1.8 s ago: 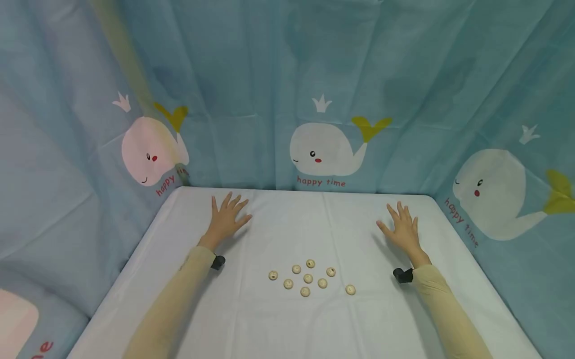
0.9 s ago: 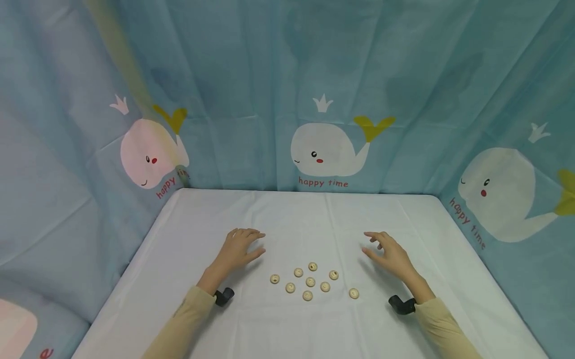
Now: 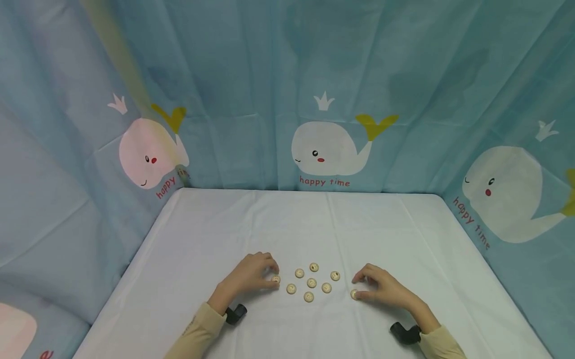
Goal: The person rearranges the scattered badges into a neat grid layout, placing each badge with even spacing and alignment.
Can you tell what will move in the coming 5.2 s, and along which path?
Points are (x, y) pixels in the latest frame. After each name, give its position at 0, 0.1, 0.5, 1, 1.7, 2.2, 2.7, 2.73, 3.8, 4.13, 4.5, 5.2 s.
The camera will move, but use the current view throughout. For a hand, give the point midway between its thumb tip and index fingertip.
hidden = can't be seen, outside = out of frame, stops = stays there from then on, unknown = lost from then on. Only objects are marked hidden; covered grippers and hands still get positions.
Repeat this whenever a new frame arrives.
round cream badge: (276, 280) (276, 280) (276, 280) (276, 278) (276, 263) (276, 251) (276, 242) (276, 242) (278, 236) stops
left hand: (272, 282) (272, 284) (271, 284) (271, 282) (271, 265) (271, 254) (271, 245) (271, 244) (273, 239) (274, 238) (274, 246) (281, 269)

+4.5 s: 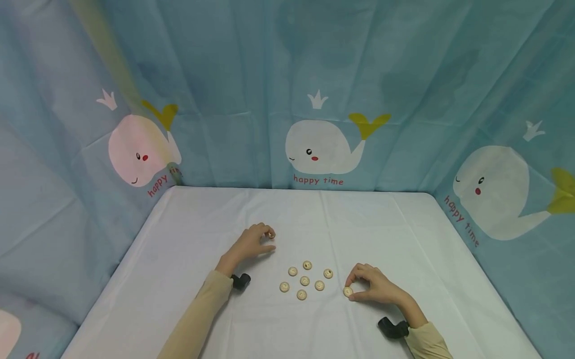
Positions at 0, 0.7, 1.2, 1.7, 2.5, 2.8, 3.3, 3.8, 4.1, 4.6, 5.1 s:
round cream badge: (284, 286) (284, 286) (284, 286) (284, 287) (280, 283) (275, 277) (264, 263) (256, 247) (253, 242) (251, 237) (250, 235)
left hand: (268, 245) (274, 267) (278, 284) (279, 292) (275, 287) (269, 280) (258, 266) (249, 251) (247, 245) (245, 239) (244, 237)

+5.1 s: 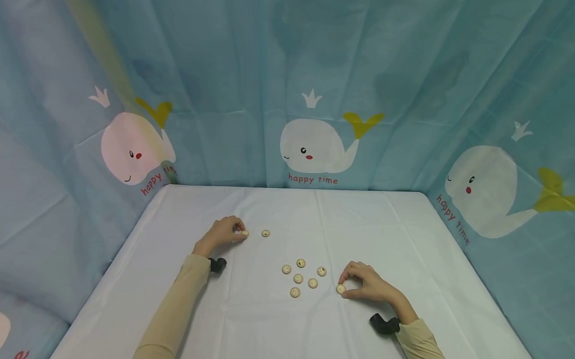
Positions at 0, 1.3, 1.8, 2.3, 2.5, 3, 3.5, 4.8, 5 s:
round cream badge: (286, 269) (286, 269) (286, 269) (286, 269) (286, 269) (287, 269) (287, 268) (259, 257) (251, 252)
left hand: (238, 235) (255, 243) (270, 256) (279, 268) (281, 270) (282, 275) (281, 273) (253, 259) (245, 254)

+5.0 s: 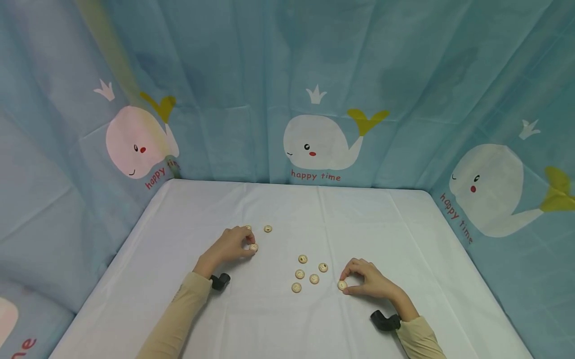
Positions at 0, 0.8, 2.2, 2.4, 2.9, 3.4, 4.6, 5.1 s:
round cream badge: (253, 247) (233, 234) (227, 228) stops
left hand: (247, 249) (226, 236) (221, 230) (223, 230) (235, 236) (251, 246) (288, 285) (290, 294)

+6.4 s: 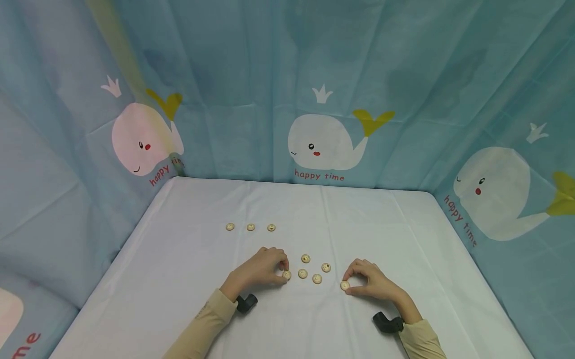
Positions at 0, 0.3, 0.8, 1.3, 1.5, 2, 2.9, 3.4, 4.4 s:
round cream badge: (287, 275) (280, 267) (273, 256) (270, 248) (271, 247) (270, 246) hidden hidden (270, 246)
left hand: (280, 279) (274, 270) (267, 258) (264, 250) (264, 249) (264, 249) (277, 252) (289, 258) (300, 262)

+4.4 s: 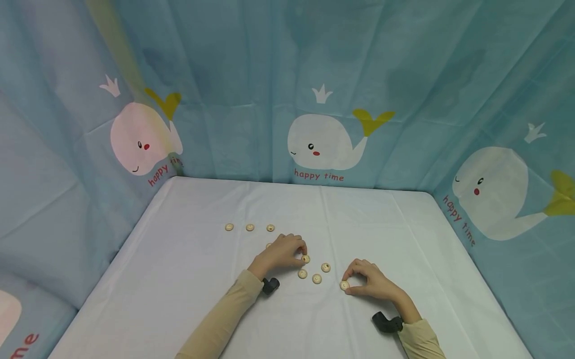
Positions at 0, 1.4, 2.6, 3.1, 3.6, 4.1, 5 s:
round cream badge: (305, 259) (278, 251) (251, 246) stops
left hand: (299, 262) (272, 252) (244, 248) (241, 248) (241, 249) (250, 246) (281, 259)

